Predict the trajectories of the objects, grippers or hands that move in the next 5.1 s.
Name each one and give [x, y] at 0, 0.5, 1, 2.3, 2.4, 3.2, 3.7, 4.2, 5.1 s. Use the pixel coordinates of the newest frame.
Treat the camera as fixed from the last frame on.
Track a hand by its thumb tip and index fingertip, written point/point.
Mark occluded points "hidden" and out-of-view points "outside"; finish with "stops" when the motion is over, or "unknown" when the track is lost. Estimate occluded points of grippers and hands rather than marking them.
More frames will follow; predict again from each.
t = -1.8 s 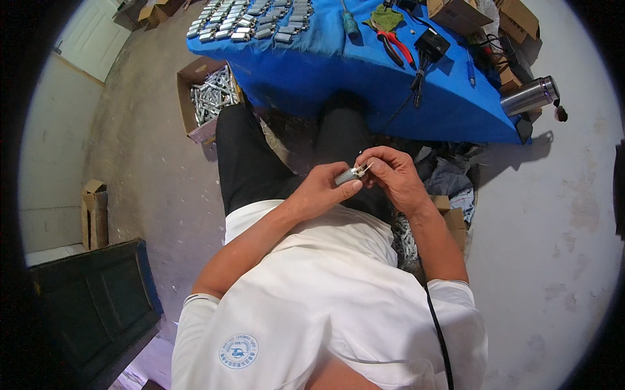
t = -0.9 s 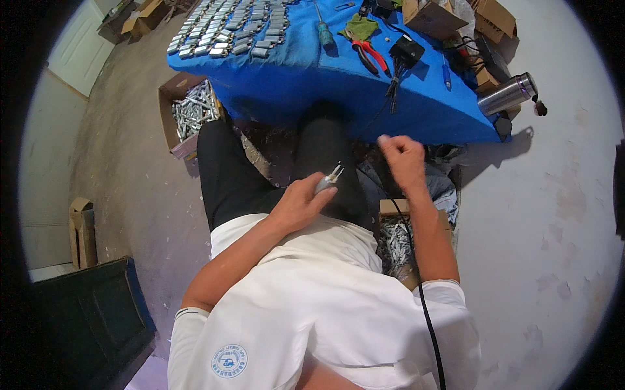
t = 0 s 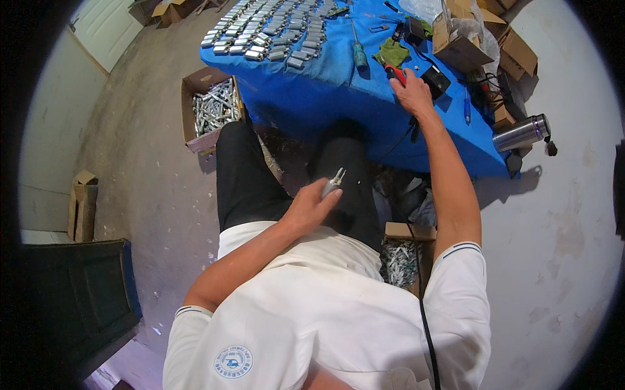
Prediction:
small silver cylindrical metal part: [332, 186] [323, 177] [324, 180] [328, 187] [326, 185] [327, 188] stops
red and black pliers: [393, 71] [425, 176] [362, 213] [362, 212] [362, 212] [353, 208] stops
left hand: [341, 192]/[331, 199] [333, 183]/[327, 190] [332, 187]/[324, 187] [338, 195]/[335, 197] [336, 193]/[333, 195] [330, 193]/[329, 189] [332, 194]/[331, 190] [330, 193]/[325, 189] [330, 198]/[324, 196]
right hand: [391, 81]/[406, 72] [437, 197]/[412, 172] [373, 243]/[360, 220] [379, 237]/[366, 208] [377, 236]/[366, 207] [367, 236]/[371, 200] [371, 235]/[366, 204] [367, 231]/[368, 212] [374, 230]/[369, 202]

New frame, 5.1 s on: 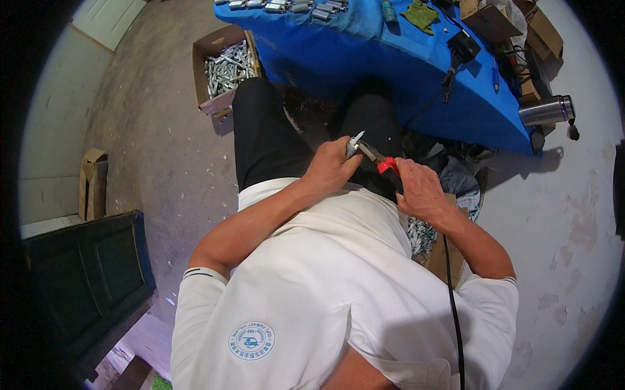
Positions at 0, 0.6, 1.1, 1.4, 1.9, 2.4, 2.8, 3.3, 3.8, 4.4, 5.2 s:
small silver cylindrical metal part: [352, 147] [357, 152] [355, 149] [354, 152] [355, 155] [352, 157] [350, 161] [353, 165] [347, 158] stops
red and black pliers: [387, 166] [401, 169] [389, 174] [388, 171] [389, 173] [387, 174] [391, 169] [396, 161] [389, 165] [384, 170] [383, 177]
left hand: [359, 155]/[352, 153] [375, 158]/[365, 169] [365, 157]/[362, 158] [363, 158]/[363, 158] [360, 162]/[357, 164] [360, 166]/[355, 168] [360, 171]/[354, 179] [365, 179]/[354, 187] [365, 165]/[360, 174] [365, 166]/[349, 173] [363, 164]/[355, 178]
right hand: [402, 192]/[399, 162] [411, 204]/[396, 180] [403, 206]/[400, 167] [401, 204]/[401, 167] [400, 202]/[399, 168] [399, 201]/[397, 169] [409, 184]/[403, 159] [413, 165]/[405, 146] [410, 187]/[401, 158] [402, 199]/[393, 165] [396, 208]/[394, 174]

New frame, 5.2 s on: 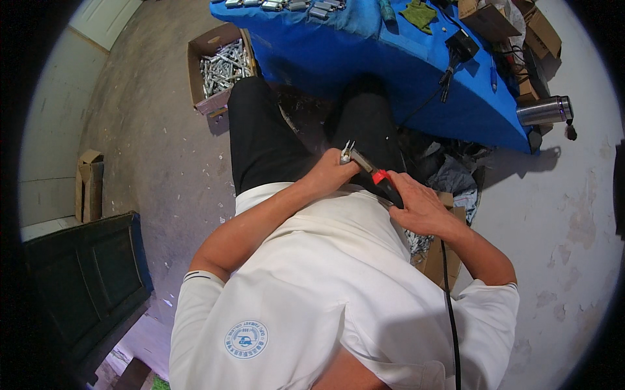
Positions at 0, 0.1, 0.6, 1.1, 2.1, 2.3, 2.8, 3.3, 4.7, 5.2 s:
red and black pliers: [381, 177] [381, 177] [382, 176] [386, 176] [392, 162] [391, 161] [392, 159] [396, 160] [385, 178] [381, 176]
left hand: [361, 165]/[353, 178] [360, 166]/[353, 178] [362, 163]/[353, 177] [363, 167]/[355, 178] [364, 173]/[359, 174] [366, 174]/[364, 175] [365, 174]/[360, 178] [363, 178]/[355, 183] [366, 168]/[357, 179] [360, 169]/[356, 179]
right hand: [395, 208]/[392, 174] [395, 207]/[393, 172] [395, 207]/[394, 171] [402, 204]/[397, 170] [417, 167]/[408, 138] [415, 166]/[405, 138] [418, 161]/[405, 134] [423, 163]/[409, 134] [397, 208]/[399, 179] [390, 208]/[386, 194]

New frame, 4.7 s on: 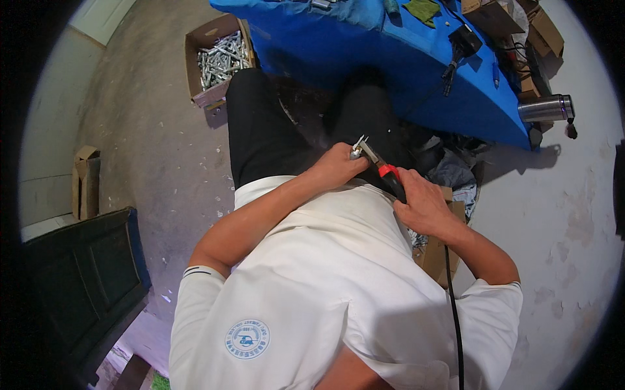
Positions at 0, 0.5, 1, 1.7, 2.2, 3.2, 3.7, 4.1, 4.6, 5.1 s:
small silver cylindrical metal part: [355, 152] [349, 151] [350, 161] [344, 151] [342, 148] [346, 148] [350, 156] [349, 156] [351, 160] [353, 164]
red and black pliers: [387, 172] [382, 170] [389, 185] [396, 171] [385, 178] [383, 172] [390, 169] stops
left hand: [367, 162]/[358, 172] [361, 162]/[357, 172] [365, 174]/[361, 183] [362, 158]/[352, 170] [357, 152]/[349, 164] [362, 155]/[359, 163] [366, 167]/[364, 175] [366, 168]/[368, 175] [365, 173]/[359, 181] [365, 177]/[359, 184]
right hand: [398, 202]/[400, 173] [392, 202]/[388, 188] [412, 216]/[386, 205] [406, 205]/[393, 188] [401, 211]/[394, 174] [396, 203]/[398, 164] [409, 201]/[399, 160] [404, 198]/[398, 158] [404, 197]/[397, 162] [405, 194]/[399, 164]

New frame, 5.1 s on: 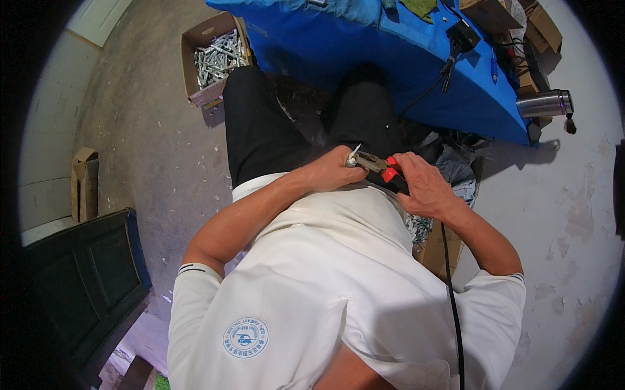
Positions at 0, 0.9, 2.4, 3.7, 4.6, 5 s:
right hand: [404, 190]/[398, 159] [404, 203]/[398, 164] [403, 197]/[400, 159] [402, 197]/[398, 159] [400, 193]/[394, 163] [401, 192]/[394, 156]

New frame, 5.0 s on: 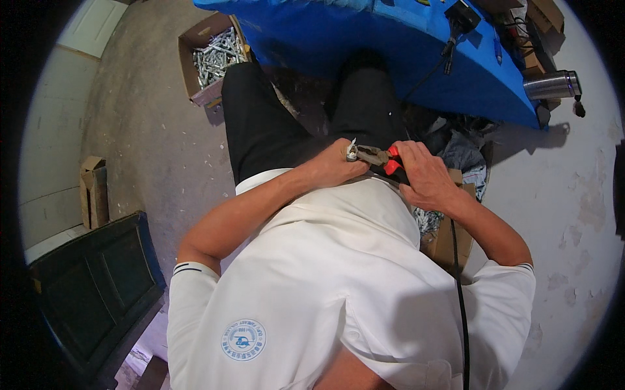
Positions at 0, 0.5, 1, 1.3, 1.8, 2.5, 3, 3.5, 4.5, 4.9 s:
small silver cylindrical metal part: [351, 154] [355, 158] [354, 159] [353, 160] [356, 163] [349, 147] [355, 151] [347, 147] [333, 114] [330, 112]
red and black pliers: [392, 160] [395, 163] [392, 164] [392, 165] [392, 161] [384, 166] [390, 158] [419, 136] [500, 67] [488, 41]
left hand: [363, 168]/[366, 169] [371, 166]/[368, 168] [368, 169]/[364, 172] [365, 172]/[361, 175] [367, 176]/[364, 178] [356, 150]/[349, 156] [364, 158]/[356, 168] [370, 149]/[353, 166] [357, 123]/[335, 135] [352, 115]/[335, 130]
right hand: [408, 181]/[398, 144] [410, 188]/[405, 149] [405, 186]/[399, 154] [406, 186]/[397, 155] [404, 179]/[395, 150] [390, 189]/[392, 163] [396, 176]/[392, 149] [411, 157]/[408, 140] [495, 65]/[499, 75] [488, 39]/[499, 50]

